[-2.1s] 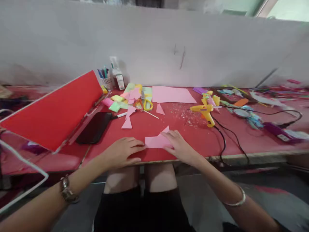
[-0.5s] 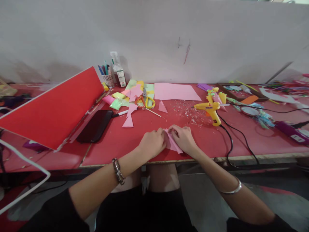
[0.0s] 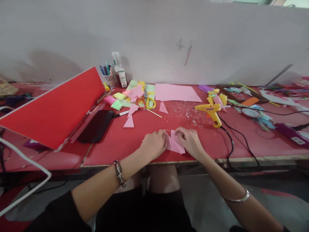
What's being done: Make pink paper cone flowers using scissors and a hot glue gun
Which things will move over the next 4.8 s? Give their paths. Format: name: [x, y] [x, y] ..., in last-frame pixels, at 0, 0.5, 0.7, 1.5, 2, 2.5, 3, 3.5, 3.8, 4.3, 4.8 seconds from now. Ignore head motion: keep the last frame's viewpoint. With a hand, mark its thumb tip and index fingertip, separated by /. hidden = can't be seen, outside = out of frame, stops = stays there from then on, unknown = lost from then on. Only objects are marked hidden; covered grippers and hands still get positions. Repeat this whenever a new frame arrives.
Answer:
folded pink paper square: [170, 144] [171, 144] [171, 144] [171, 145] [171, 144] [167, 142] [163, 140] [160, 137] [160, 137] [162, 140] [167, 153]
pink paper strip: [176, 137] [176, 136] [176, 136] [182, 139] [195, 139] [174, 110] [168, 106] [139, 89] [137, 93] stops
left hand: [166, 142]/[163, 135] [166, 141]/[165, 132] [165, 141]/[163, 131] [165, 141]/[163, 130] [165, 141]/[163, 131] [164, 147]/[160, 128] [152, 146]/[152, 141] [150, 145]/[148, 148] [150, 145]/[150, 146] [154, 158]/[159, 147] [152, 160]/[164, 155]
right hand: [178, 134]/[174, 136] [178, 138]/[175, 127] [180, 139]/[176, 126] [185, 144]/[185, 127] [198, 142]/[196, 127] [178, 117]/[174, 104] [175, 109]/[173, 97] [146, 93]/[145, 87] [142, 90]/[142, 83] [169, 149]/[163, 152] [183, 155]/[174, 155]

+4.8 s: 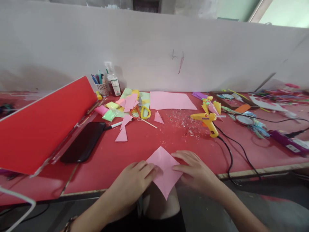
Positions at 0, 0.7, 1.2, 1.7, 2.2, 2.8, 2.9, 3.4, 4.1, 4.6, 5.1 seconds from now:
folded pink paper square: [164, 169] [162, 159] [160, 159] [160, 159] [160, 157] [159, 158] [156, 158] [158, 155] stops
left hand: [147, 179]/[160, 172] [151, 162]/[146, 169] [146, 160]/[144, 166] [141, 161]/[151, 152] [148, 168]/[158, 157] [140, 168]/[158, 156] [140, 169]/[158, 155] [141, 168]/[158, 154] [141, 169]/[158, 156] [141, 167]/[154, 147] [154, 161]/[154, 138]
right hand: [181, 171]/[171, 171] [173, 160]/[175, 171] [171, 156]/[175, 166] [170, 155]/[176, 165] [168, 155]/[174, 161] [169, 154]/[167, 151] [162, 164]/[156, 159] [148, 180]/[148, 171] [180, 168]/[177, 166] [179, 165]/[180, 153] [169, 156]/[171, 160]

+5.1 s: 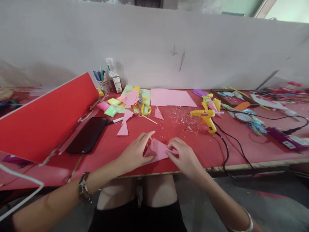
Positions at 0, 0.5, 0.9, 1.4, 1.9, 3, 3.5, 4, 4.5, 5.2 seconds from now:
folded pink paper square: [158, 150] [154, 120] [147, 112] [145, 122] [142, 112] [144, 113] [142, 112] [140, 110] [145, 112] [145, 113]
left hand: [153, 154]/[154, 133] [148, 121]/[150, 109] [139, 119]/[141, 120] [136, 119]/[131, 122] [137, 116]/[132, 118] [143, 118]/[139, 118] [143, 115]/[142, 118] [142, 115]/[141, 120] [144, 119]/[144, 123] [144, 118]/[143, 124]
right hand: [168, 150]/[169, 153] [157, 121]/[157, 127] [152, 111]/[148, 115] [156, 119]/[150, 117] [154, 114]/[154, 113] [150, 114]/[151, 116] [150, 118]/[153, 120] [147, 117]/[149, 115] [146, 118]/[148, 121] [146, 120]/[149, 121]

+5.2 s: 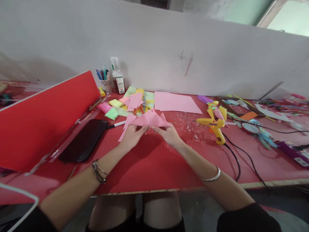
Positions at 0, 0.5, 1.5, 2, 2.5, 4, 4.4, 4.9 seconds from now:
folded pink paper square: [151, 119] [150, 122] [151, 124] [153, 124] [152, 127] [151, 130] [152, 131] [148, 129]
left hand: [149, 125]/[147, 131] [149, 128]/[150, 129] [146, 125]/[147, 136] [154, 138]/[151, 139] [152, 129]/[150, 138] [158, 135]/[152, 148] [157, 131]/[153, 144] [150, 126]/[149, 140]
right hand: [151, 127]/[154, 128] [151, 128]/[150, 126] [150, 129]/[149, 127] [150, 130]/[149, 128] [150, 132]/[149, 134] [152, 128]/[151, 128] [152, 128]/[157, 133] [151, 127]/[155, 138]

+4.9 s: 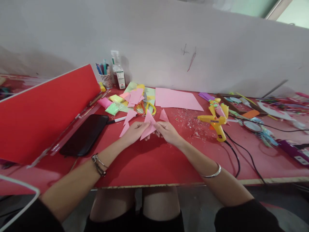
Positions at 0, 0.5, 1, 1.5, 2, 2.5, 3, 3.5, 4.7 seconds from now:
left hand: [151, 121]/[150, 135] [152, 122]/[143, 130] [150, 120]/[149, 135] [150, 121]/[144, 129] [148, 117]/[145, 124] [144, 114]/[139, 127] [145, 116]/[141, 127] [143, 120]/[141, 129] [149, 120]/[143, 130]
right hand: [152, 122]/[155, 134] [151, 125]/[157, 135] [149, 123]/[151, 140] [144, 130]/[152, 144] [144, 131]/[145, 136] [145, 136]/[148, 142] [146, 134]/[150, 138] [151, 128]/[150, 124] [158, 125]/[151, 124]

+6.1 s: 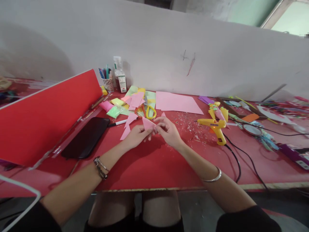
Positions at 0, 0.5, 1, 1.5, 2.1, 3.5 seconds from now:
folded pink paper square: [148, 125] [148, 123] [151, 127] [154, 130] [155, 133] [154, 128]
left hand: [154, 128]/[153, 137] [153, 126]/[150, 136] [153, 128]/[146, 141] [154, 130]/[146, 140] [156, 133]/[147, 143] [157, 133]/[150, 141]
right hand: [155, 127]/[155, 123] [153, 126]/[154, 131] [151, 129]/[154, 135] [152, 127]/[157, 132] [155, 125]/[157, 133] [152, 127]/[155, 137]

